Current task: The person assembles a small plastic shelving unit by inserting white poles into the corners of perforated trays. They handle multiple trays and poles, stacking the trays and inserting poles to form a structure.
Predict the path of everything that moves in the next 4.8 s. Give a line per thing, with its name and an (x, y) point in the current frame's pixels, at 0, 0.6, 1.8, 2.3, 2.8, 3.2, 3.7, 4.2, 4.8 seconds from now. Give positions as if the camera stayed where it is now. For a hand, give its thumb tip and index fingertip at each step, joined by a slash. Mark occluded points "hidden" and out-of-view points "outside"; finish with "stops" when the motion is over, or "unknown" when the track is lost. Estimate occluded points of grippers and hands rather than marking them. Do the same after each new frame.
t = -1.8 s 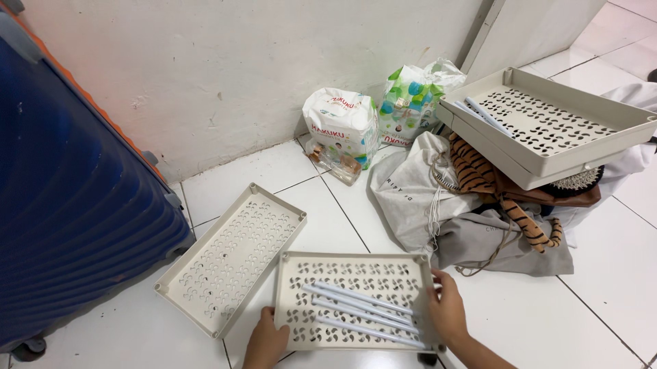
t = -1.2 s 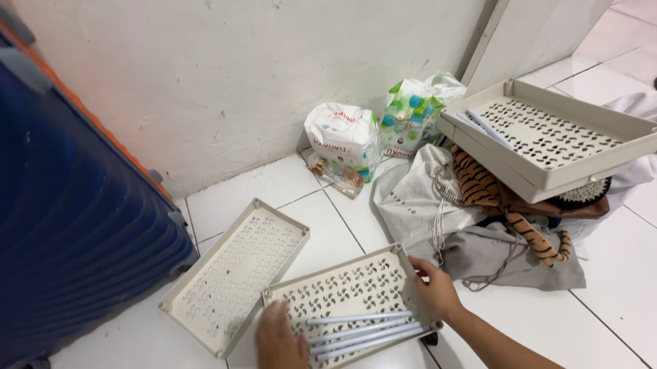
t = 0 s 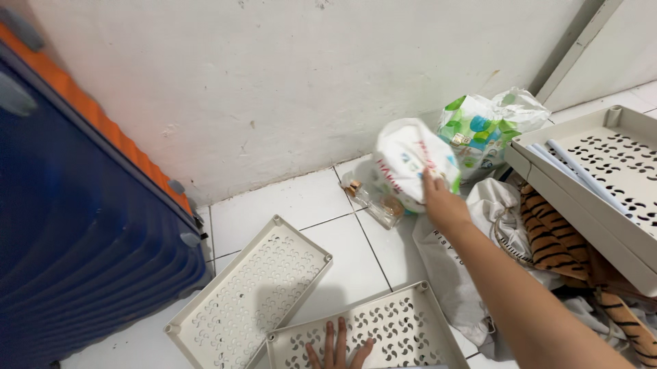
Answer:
perforated beige tray with wheels: (364, 333) (402, 337) stops
white Makuku diaper pack: (414, 164) (457, 215) outside outside outside outside (279, 360) stops
bunch of white poles: outside (378, 362) (256, 350) (262, 347) (261, 341) (261, 326) (378, 278) (364, 270) (369, 277)
left hand: (375, 362)/(371, 341) (349, 368)/(350, 361) outside outside outside/(274, 360) outside/(266, 359) (356, 304)/(353, 280) (345, 282)/(345, 257) (347, 293)/(341, 261)
right hand: (433, 198)/(428, 168) (509, 165)/(509, 143) outside (334, 366)/(351, 337) outside/(358, 321) outside/(353, 314) (431, 282)/(445, 256) (473, 168)/(479, 154) (475, 150)/(514, 96)

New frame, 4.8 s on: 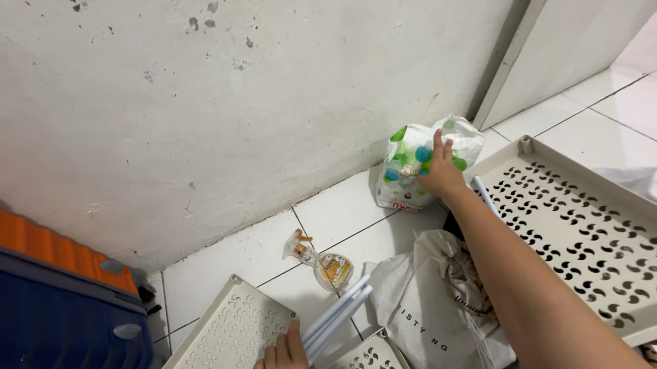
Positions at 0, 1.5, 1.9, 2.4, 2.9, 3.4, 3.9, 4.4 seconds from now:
open green-patterned diaper pack: (423, 164) (387, 189) outside outside outside outside outside outside
bunch of white poles: (328, 323) outside outside outside outside outside outside outside
left hand: (304, 352)/(294, 318) outside outside outside outside outside outside outside
right hand: (414, 182)/(441, 128) (462, 130)/(434, 130) (457, 306)/(436, 305) outside outside outside outside outside

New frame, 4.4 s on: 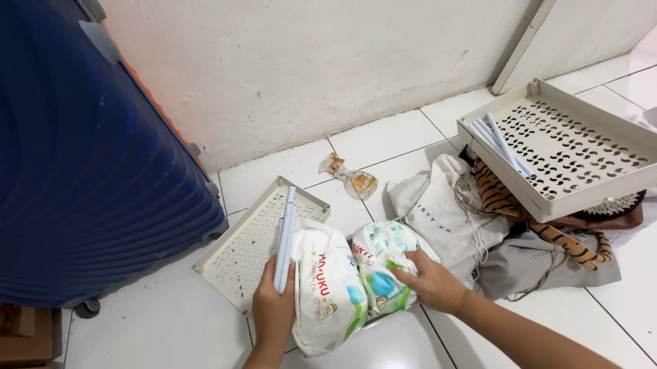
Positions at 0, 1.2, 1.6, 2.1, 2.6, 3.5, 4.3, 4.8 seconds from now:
perforated beige tray with wheels: (375, 320) (375, 320) (375, 320) (375, 320) (375, 320) (252, 327) (270, 318) (273, 313)
open green-patterned diaper pack: (392, 266) (395, 247) stops
bunch of white poles: (284, 246) (248, 271) (216, 301) (238, 297) (230, 270) (225, 277) stops
white pole: hidden (291, 229) (251, 230) (285, 238) (275, 246) (254, 267) (257, 266) (255, 274)
left hand: (292, 265)/(280, 255) (276, 284)/(285, 271) (249, 293)/(253, 299) (259, 317)/(246, 309) (245, 286)/(237, 272) (285, 282)/(277, 269) stops
right hand: (403, 289)/(385, 267) (292, 206)/(286, 211) (262, 206)/(265, 208) (298, 217)/(301, 217) (283, 232)/(288, 227) (281, 247)/(276, 245) (278, 252)/(282, 246) (266, 255)/(270, 251)

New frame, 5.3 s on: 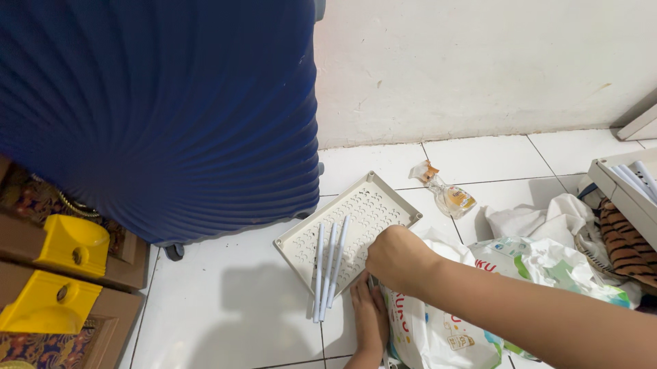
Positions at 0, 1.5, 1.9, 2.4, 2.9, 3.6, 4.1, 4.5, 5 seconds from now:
perforated beige tray with wheels: (388, 328) (490, 348) (490, 348) (490, 348) (490, 348) (459, 303) (456, 301) (446, 303) (455, 303)
white Makuku diaper pack: (443, 323) (413, 302) (202, 317) (162, 361) (153, 344) stops
open green-patterned diaper pack: (544, 277) (505, 295) (323, 296) (256, 316) (254, 286) stops
white pole: hidden (559, 192) (375, 198) (277, 268) (437, 243) (418, 262) (392, 255) (440, 249) (490, 243)
left hand: (374, 286)/(367, 269) (410, 294)/(409, 288) (187, 354)/outside outside (380, 300)/(376, 279) (387, 288)/(373, 266) (389, 288)/(373, 265) (385, 294)/(370, 266) (387, 305)/(372, 269)
right hand: (390, 269)/(398, 269) (538, 263)/(536, 255) (369, 264)/(373, 267) (290, 298)/(290, 304) (452, 270)/(435, 269) (456, 268)/(437, 258) (427, 252)/(423, 247) (397, 248)/(393, 246) (392, 259)/(393, 249)

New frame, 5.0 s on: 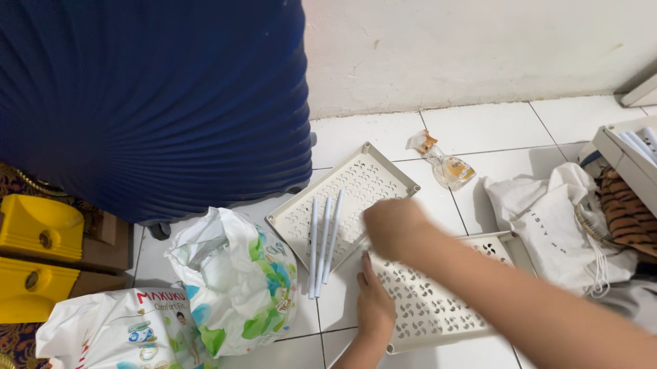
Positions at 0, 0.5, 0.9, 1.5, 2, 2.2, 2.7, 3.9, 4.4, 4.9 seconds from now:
perforated beige tray with wheels: (450, 293) (458, 308) (450, 313) (451, 310) (452, 297) (453, 299) (454, 301) (467, 296) (452, 287) (457, 286)
white pole: (497, 227) (541, 221) (569, 250) (423, 242) (399, 243) (394, 250) (383, 241) (397, 229) stops
white pole: hidden hidden hidden hidden hidden hidden hidden (349, 288) (447, 316) (427, 342)
left hand: (378, 295)/(362, 257) (395, 307)/(388, 273) (414, 307)/(394, 261) (366, 290)/(352, 265) (370, 284)/(355, 258) (370, 286)/(353, 257) (371, 283)/(351, 254) (363, 300)/(365, 290) (374, 339)/(365, 319) (381, 341)/(374, 317)
right hand: (382, 247)/(384, 237) (576, 261)/(562, 255) (514, 269)/(515, 267) (387, 259)/(386, 255) (377, 259)/(374, 256) (376, 258)/(375, 255) (365, 255)/(371, 252) (419, 308)/(407, 279) (416, 337)/(412, 333) (403, 358)/(404, 347)

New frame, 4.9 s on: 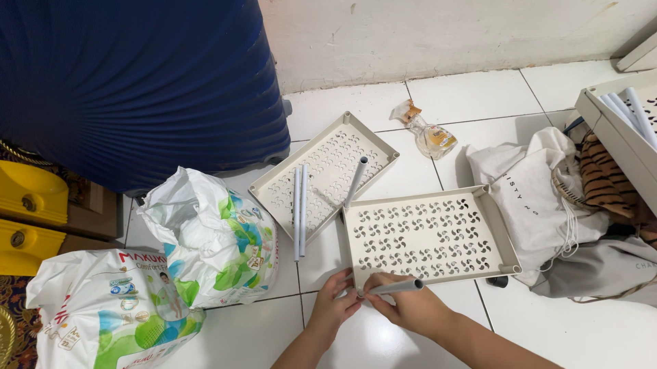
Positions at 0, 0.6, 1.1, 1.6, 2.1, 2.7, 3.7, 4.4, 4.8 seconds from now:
white pole: (392, 288) (389, 310) (392, 302) (392, 242) (393, 268) (382, 285) hidden hidden (385, 283)
left hand: (355, 291)/(351, 272) (354, 275)/(353, 271) (353, 259)/(359, 269) (356, 260)/(357, 269) (353, 265)/(356, 266) (355, 258)/(356, 267) (355, 264)/(364, 270) (355, 262)/(362, 278) (305, 251)/(307, 238)
right hand: (370, 302)/(372, 293) (369, 301)/(367, 294) (369, 295)/(367, 291) (393, 271)/(393, 268) (440, 267)/(418, 257) (425, 286)/(419, 282) (377, 305)/(366, 279) (380, 301)/(385, 304) (366, 306)/(369, 242)

